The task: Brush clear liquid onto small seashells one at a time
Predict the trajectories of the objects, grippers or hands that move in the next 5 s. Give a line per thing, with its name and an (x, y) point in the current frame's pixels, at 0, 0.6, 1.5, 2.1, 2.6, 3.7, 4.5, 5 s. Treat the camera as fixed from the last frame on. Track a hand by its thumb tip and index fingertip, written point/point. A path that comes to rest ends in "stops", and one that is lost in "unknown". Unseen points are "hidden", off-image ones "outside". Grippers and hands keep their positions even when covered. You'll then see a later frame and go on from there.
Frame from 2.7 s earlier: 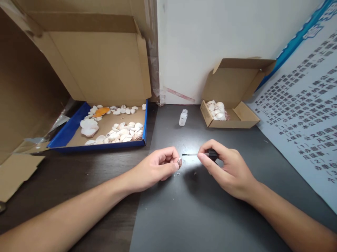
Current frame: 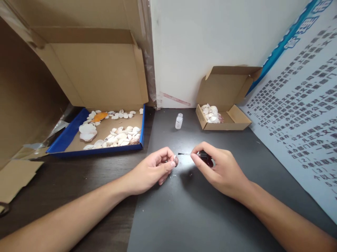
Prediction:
small brush with black cap handle: (199, 155) (197, 155) (197, 156) (195, 160) (196, 162) (194, 160) (195, 159) (195, 163)
right hand: (192, 159)/(193, 163) (192, 158)/(191, 161) (192, 159)/(191, 162) (191, 162)/(191, 164) (190, 163)/(190, 166) (191, 162)/(190, 166) (191, 161)/(191, 165) (190, 165)/(189, 170)

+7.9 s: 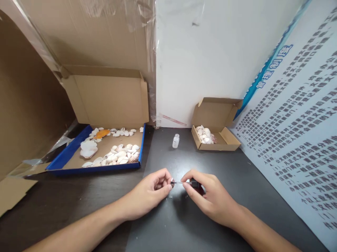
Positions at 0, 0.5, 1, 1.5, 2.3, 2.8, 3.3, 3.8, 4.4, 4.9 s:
small brown and white seashell: (172, 183) (173, 183) (172, 183) (173, 182) (171, 177) (171, 177) (172, 177) (170, 174) stops
small brush with black cap handle: (190, 183) (191, 180) (191, 180) (192, 178) (191, 180) (193, 176) (192, 179) (192, 175) (193, 176) (193, 182)
left hand: (177, 184)/(170, 188) (178, 185)/(170, 189) (178, 184)/(171, 189) (177, 184)/(171, 188) (174, 180)/(166, 182) (174, 181)/(166, 182) (174, 181)/(165, 182) (172, 178)/(164, 179) stops
right hand: (185, 185)/(184, 188) (185, 181)/(184, 184) (185, 183)/(184, 185) (186, 181)/(185, 183) (186, 180)/(185, 182) (187, 179)/(186, 181) (187, 179)/(185, 181) (188, 177)/(184, 179) (189, 178)/(184, 179) (188, 182)/(183, 182)

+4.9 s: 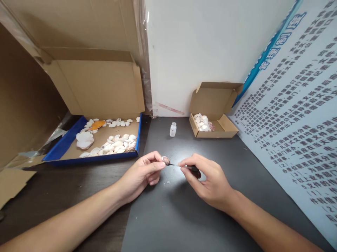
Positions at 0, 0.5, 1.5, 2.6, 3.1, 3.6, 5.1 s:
small brown and white seashell: (166, 161) (166, 160) (166, 164) (166, 164) (166, 163) (166, 168) (162, 171)
small brush with black cap handle: (188, 167) (187, 165) (185, 168) (186, 164) (184, 170) (186, 173) (183, 173)
right hand: (184, 168)/(179, 168) (182, 167)/(178, 167) (182, 169)/(178, 170) (189, 171)/(181, 173) (189, 174)/(181, 176) (189, 178)/(180, 179) (183, 177)/(177, 179)

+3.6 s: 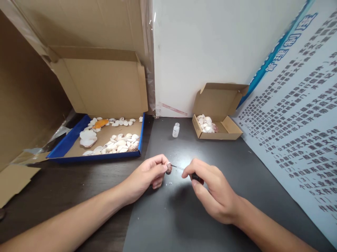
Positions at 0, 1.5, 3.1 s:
small brown and white seashell: (168, 169) (165, 171) (178, 196)
small brush with black cap handle: (190, 174) (187, 174) (178, 177)
left hand: (171, 165)/(167, 170) (169, 167)/(164, 173) (176, 199)/(174, 206)
right hand: (193, 180)/(183, 180) (187, 178)/(181, 180) (174, 187)/(164, 164)

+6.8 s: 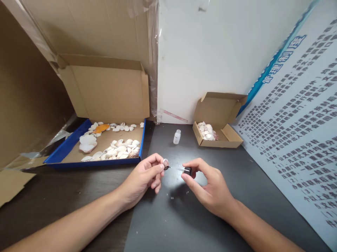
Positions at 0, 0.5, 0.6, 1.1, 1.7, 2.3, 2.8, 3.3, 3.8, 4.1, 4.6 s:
small brown and white seashell: (165, 165) (166, 165) (166, 164) (166, 164) (165, 164) (166, 164) (167, 165) (167, 169) (168, 170) stops
small brush with black cap handle: (184, 170) (187, 170) (185, 167) (186, 170) (185, 170) (186, 172) (191, 171) (192, 170) (191, 171) (190, 169) (188, 170)
left hand: (169, 165)/(164, 167) (170, 167)/(163, 170) (170, 167)/(163, 170) (169, 166)/(160, 170) (168, 166)/(161, 169) (169, 166)/(161, 169) (169, 167)/(163, 170) (169, 168)/(167, 171) (169, 169)/(167, 174) stops

